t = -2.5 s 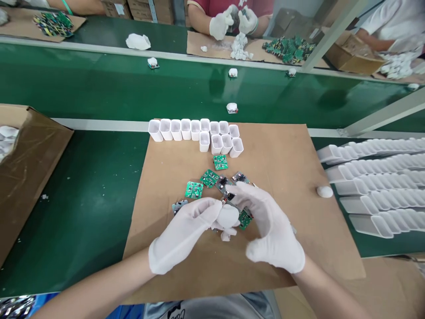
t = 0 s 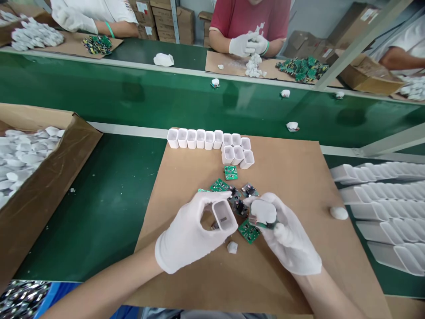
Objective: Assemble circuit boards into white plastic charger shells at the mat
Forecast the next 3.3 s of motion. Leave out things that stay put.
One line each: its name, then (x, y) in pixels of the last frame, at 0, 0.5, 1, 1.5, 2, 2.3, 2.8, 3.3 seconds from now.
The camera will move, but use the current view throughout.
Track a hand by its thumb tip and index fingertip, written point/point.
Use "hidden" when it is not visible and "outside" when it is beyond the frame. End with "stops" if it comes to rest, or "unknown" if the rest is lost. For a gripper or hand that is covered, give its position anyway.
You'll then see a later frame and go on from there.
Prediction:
circuit board with white pad: (263, 213) (249, 229) (251, 234) (247, 233) (242, 234) (242, 248) (236, 249) (228, 240)
white plastic charger shell: (224, 217) (227, 225) (230, 231) (231, 232) (232, 232) (238, 242) (236, 248) (225, 237)
left hand: (231, 223)/(223, 200) (231, 237)/(239, 210) (228, 235)/(241, 214) (230, 239)/(243, 215) (238, 248)/(244, 217) (243, 265)/(252, 236) (235, 273)/(245, 254) (237, 247)/(243, 243)
right hand: (282, 226)/(263, 203) (254, 258)/(254, 217) (255, 248)/(255, 216) (251, 245)/(254, 217) (245, 247)/(244, 242) (242, 257)/(240, 243) (242, 246)/(243, 235) (242, 238)/(230, 232)

